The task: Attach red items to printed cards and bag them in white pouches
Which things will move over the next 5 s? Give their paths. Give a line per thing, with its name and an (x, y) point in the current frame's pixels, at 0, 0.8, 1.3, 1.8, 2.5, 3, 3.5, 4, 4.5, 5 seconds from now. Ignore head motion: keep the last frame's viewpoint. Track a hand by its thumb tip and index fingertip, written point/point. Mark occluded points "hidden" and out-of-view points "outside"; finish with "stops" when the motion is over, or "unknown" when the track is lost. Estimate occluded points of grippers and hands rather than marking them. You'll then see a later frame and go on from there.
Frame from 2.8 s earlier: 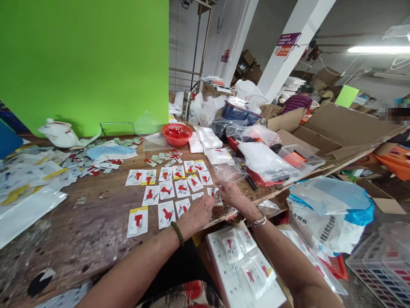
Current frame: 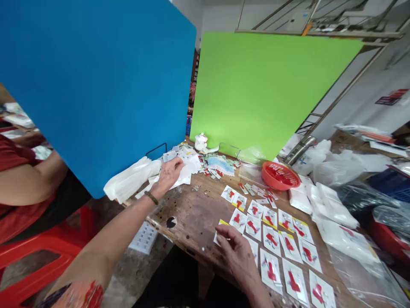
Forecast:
white plastic pouch: (179, 169) (217, 206) (217, 204) (220, 205) (218, 199) (220, 208) (213, 212) (213, 211) (208, 209) (217, 207)
left hand: (184, 165)/(183, 167) (206, 212)/(205, 209) (208, 217)/(210, 218) (207, 218)/(209, 221) (207, 212)/(210, 214) (202, 211)/(205, 215) (209, 206)/(206, 200) (212, 209)/(205, 201) (217, 205)/(218, 201) (225, 204)/(226, 205)
right hand: (219, 234)/(216, 228) (220, 215)/(220, 221) (210, 219)/(211, 225) (215, 217)/(211, 218) (215, 213)/(210, 211) (212, 216)/(208, 221) (222, 211)/(219, 212) (223, 214)/(225, 215) (219, 218)/(225, 212) (248, 231)/(251, 220)

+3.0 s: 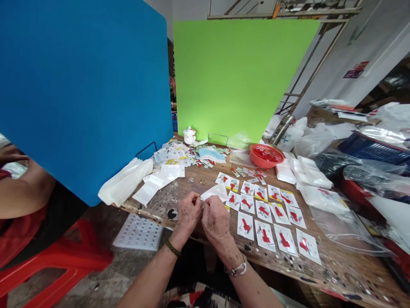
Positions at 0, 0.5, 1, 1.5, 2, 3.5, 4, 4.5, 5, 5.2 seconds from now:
white plastic pouch: (215, 192) (209, 197) (208, 196) (204, 195) (212, 193) (215, 182) (216, 182) (214, 181) (197, 178) (199, 180)
printed card with red item: (223, 180) (223, 180) (223, 180) (223, 180) (223, 180) (223, 180) (224, 178) (224, 176) (220, 184) (222, 190)
left hand: (199, 199)/(202, 202) (204, 192)/(201, 188) (207, 194)/(200, 189) (211, 191)/(212, 187) (219, 189)/(220, 190) (221, 176)/(221, 177) (222, 176)/(221, 177) (220, 177)/(220, 176) (199, 170)/(202, 169) (199, 171)/(203, 171)
right hand: (208, 201)/(205, 206) (216, 194)/(213, 196) (218, 197)/(220, 198) (214, 202)/(219, 195) (242, 208)/(243, 199) (222, 173)/(221, 173) (223, 176)/(220, 172) (224, 176)/(222, 171) (222, 181)/(226, 182) (224, 187)/(229, 188)

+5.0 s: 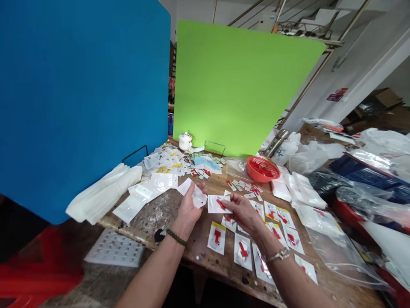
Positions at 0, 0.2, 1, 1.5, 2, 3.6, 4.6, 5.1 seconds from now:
white plastic pouch: (192, 192) (194, 196) (200, 197) (203, 199) (200, 200) (202, 184) (204, 188) (204, 188)
printed card with red item: (219, 204) (221, 211) (217, 217) (213, 216) (209, 212) (202, 185) (203, 188) (203, 188)
white plastic pouch: hidden hidden hidden hidden hidden hidden (195, 161) (208, 200)
left hand: (195, 183)/(199, 183) (195, 186)/(200, 185) (204, 187)/(206, 186) (207, 190)/(210, 190) (204, 191)/(209, 190) (201, 182)/(197, 176) (196, 170)/(190, 166) (205, 188)/(207, 191)
right hand: (221, 201)/(225, 201) (224, 208)/(227, 208) (218, 212)/(223, 212) (213, 213)/(219, 216) (211, 211)/(216, 211) (211, 180)/(213, 178) (203, 158)/(200, 162) (220, 187)/(220, 191)

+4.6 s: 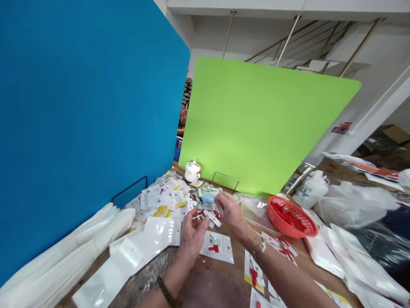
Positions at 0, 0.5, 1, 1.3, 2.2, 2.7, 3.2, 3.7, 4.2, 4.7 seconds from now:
white plastic pouch: (206, 204) (233, 294) outside (242, 304) outside outside outside outside outside outside
left hand: (208, 219)/(199, 210) (227, 267)/(231, 272) outside outside outside/(225, 295) outside outside outside outside outside
right hand: (216, 200)/(213, 204) (253, 269)/(252, 277) outside outside outside outside outside outside outside outside

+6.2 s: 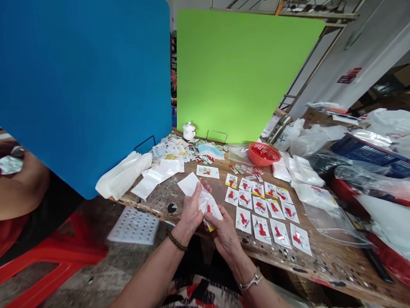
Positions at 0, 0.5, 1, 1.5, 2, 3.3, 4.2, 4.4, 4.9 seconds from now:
white plastic pouch: (195, 191) (195, 189) (196, 189) (200, 189) (201, 190) (205, 191) stops
yellow-topped card with red item: (211, 213) (213, 207) (222, 211) (218, 216) (220, 211) (234, 218) (235, 211) (229, 211) (231, 210)
left hand: (202, 181)/(204, 182) (204, 182)/(203, 181) (204, 181)/(205, 182) (208, 184)/(208, 183) (208, 186)/(208, 182) (211, 187)/(214, 184) (210, 184)/(213, 186) (213, 185)/(215, 187) (215, 186)/(216, 187)
right hand: (205, 213)/(212, 208) (208, 212)/(211, 204) (213, 211)/(220, 203) (209, 217)/(211, 209) (211, 215)/(216, 208) (219, 227)/(212, 200) (217, 211)/(223, 210) (214, 214)/(218, 211) (215, 216)/(219, 210)

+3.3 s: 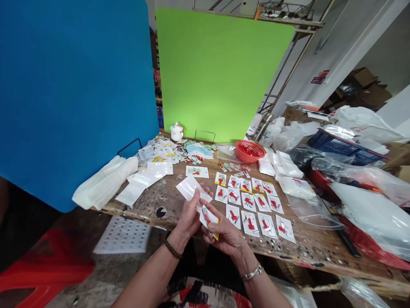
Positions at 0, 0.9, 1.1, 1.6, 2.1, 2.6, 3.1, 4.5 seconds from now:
yellow-topped card with red item: (209, 219) (215, 213) (209, 215) (210, 213) (214, 212) (212, 217) (216, 212) (213, 208)
right hand: (208, 227)/(201, 200) (206, 211)/(213, 209) (203, 215)/(207, 211) (204, 217)/(208, 210) (207, 214)/(213, 205) (206, 218)/(208, 209) (210, 214)/(211, 204) (207, 211)/(213, 202)

